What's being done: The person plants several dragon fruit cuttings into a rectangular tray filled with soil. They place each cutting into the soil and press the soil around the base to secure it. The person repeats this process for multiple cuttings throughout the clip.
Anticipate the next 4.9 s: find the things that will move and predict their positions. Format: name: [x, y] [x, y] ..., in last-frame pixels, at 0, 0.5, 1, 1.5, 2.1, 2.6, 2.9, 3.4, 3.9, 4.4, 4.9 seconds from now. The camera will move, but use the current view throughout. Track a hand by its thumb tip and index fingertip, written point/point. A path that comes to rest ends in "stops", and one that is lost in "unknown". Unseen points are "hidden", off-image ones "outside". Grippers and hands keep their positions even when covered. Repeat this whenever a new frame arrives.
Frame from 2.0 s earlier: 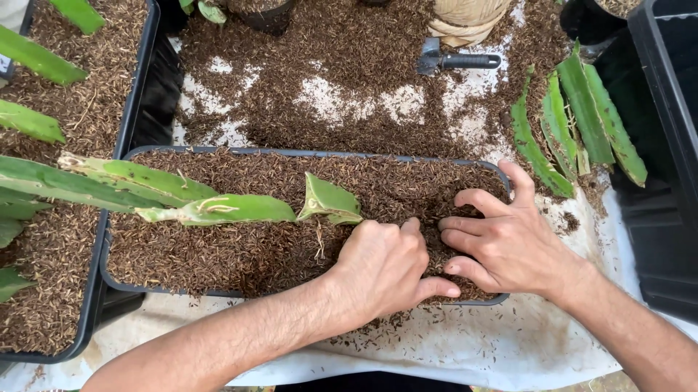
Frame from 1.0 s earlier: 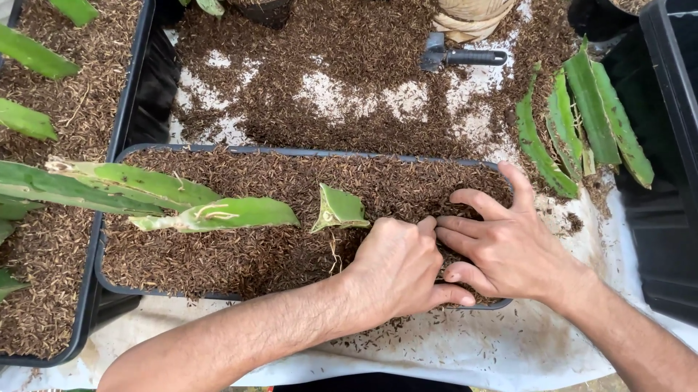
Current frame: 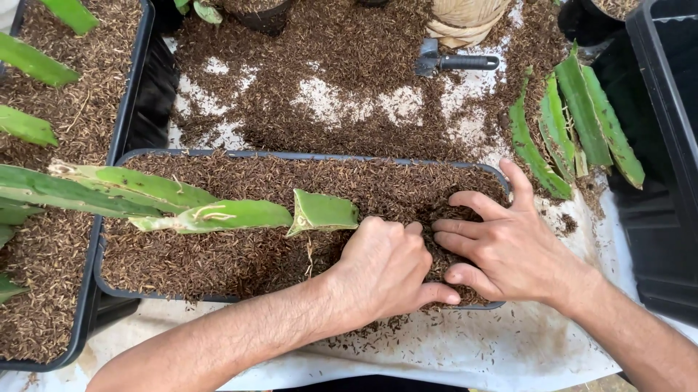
broad green dragon fruit cutting: [582, 107] [582, 107] [582, 107] [582, 107] [582, 107] [582, 107] [581, 93] [596, 76] [568, 88] [547, 174] [499, 204]
left hand: [461, 300]/[400, 276] [458, 299]/[398, 276] [458, 297]/[399, 273] [454, 300]/[397, 270] [455, 228]/[457, 230] [627, 91]/[600, 99] [588, 82]/[562, 87] [599, 68]/[566, 65] [600, 141]/[582, 109] [518, 205]/[503, 185] [467, 223]/[468, 214]
right hand: [447, 278]/[442, 236] [427, 276]/[453, 239] [422, 277]/[451, 240] [435, 276]/[442, 239] [478, 244]/[483, 231] [592, 138]/[603, 129] [585, 124]/[599, 122] [609, 100]/[607, 101] [554, 155]/[541, 158] [541, 227]/[505, 202] [464, 230]/[479, 177]

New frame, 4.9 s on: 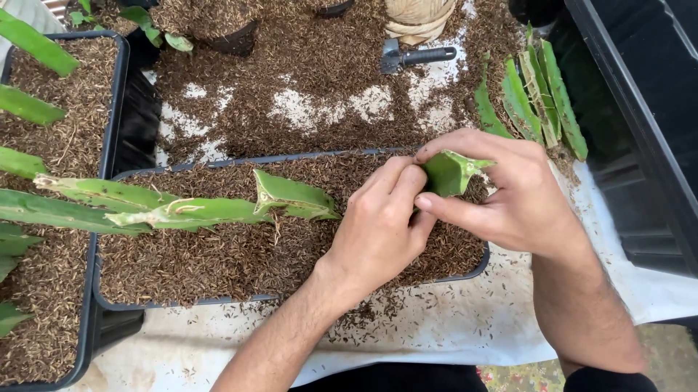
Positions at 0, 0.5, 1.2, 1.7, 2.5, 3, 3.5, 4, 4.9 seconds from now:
broad green dragon fruit cutting: [447, 174] [438, 189] [428, 198] [418, 193] [420, 205] [426, 200] [436, 184] [433, 180] [440, 188]
left hand: [424, 197]/[423, 188] [421, 213]/[419, 190] [412, 248]/[389, 200] [428, 241]/[389, 180] [400, 220]/[410, 175] [408, 219]/[410, 175] [424, 210]/[416, 170] [423, 206]/[415, 171] [424, 210]/[418, 180]
right hand: [417, 202]/[423, 151] [436, 189]/[415, 166] [434, 197]/[416, 178] [413, 203]/[404, 175] [429, 243]/[416, 191] [483, 216]/[440, 171] [450, 258]/[450, 221] [427, 279]/[425, 255] [395, 281]/[406, 266]

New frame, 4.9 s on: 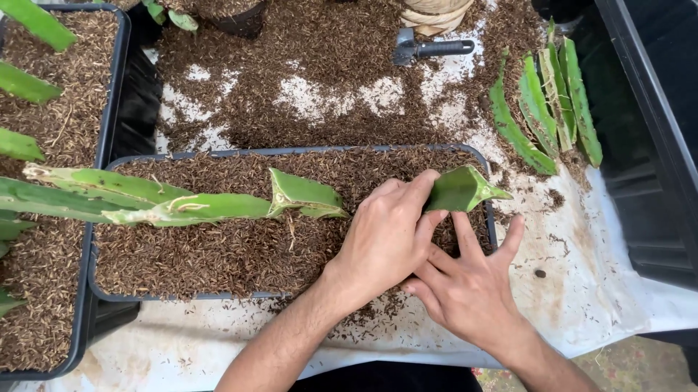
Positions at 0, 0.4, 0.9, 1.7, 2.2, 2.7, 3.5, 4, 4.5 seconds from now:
broad green dragon fruit cutting: [459, 191] [456, 186] [451, 190] [446, 199] stops
left hand: [439, 212]/[435, 180] [440, 210]/[434, 174] [436, 213]/[429, 171] [429, 226]/[418, 171] [413, 264]/[402, 229] [335, 222]/[324, 207] [340, 232]/[335, 218] [378, 256]/[383, 215] [391, 264]/[402, 216]
right hand: [403, 282]/[415, 267] [388, 318]/[383, 274] [457, 251]/[466, 212] [481, 200]/[409, 182] [434, 150]/[405, 144] [360, 196]/[339, 190] [387, 193]/[375, 189] [401, 203]/[384, 198] [460, 211]/[446, 181]

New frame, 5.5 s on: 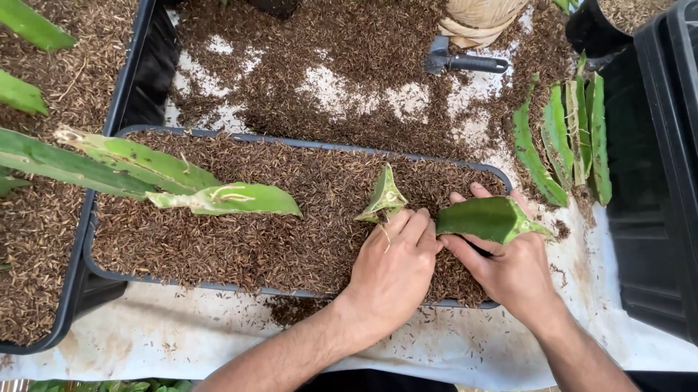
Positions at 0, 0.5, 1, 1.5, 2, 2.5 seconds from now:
left hand: [429, 247]/[428, 229] [448, 253]/[430, 215] [446, 250]/[438, 221] [445, 245]/[438, 228] [420, 257]/[424, 235] [406, 291]/[408, 272]
right hand: [445, 245]/[447, 223] [454, 214]/[429, 194] [479, 232]/[467, 210] [462, 248]/[462, 241] [444, 262]/[459, 230] [466, 271]/[474, 251]

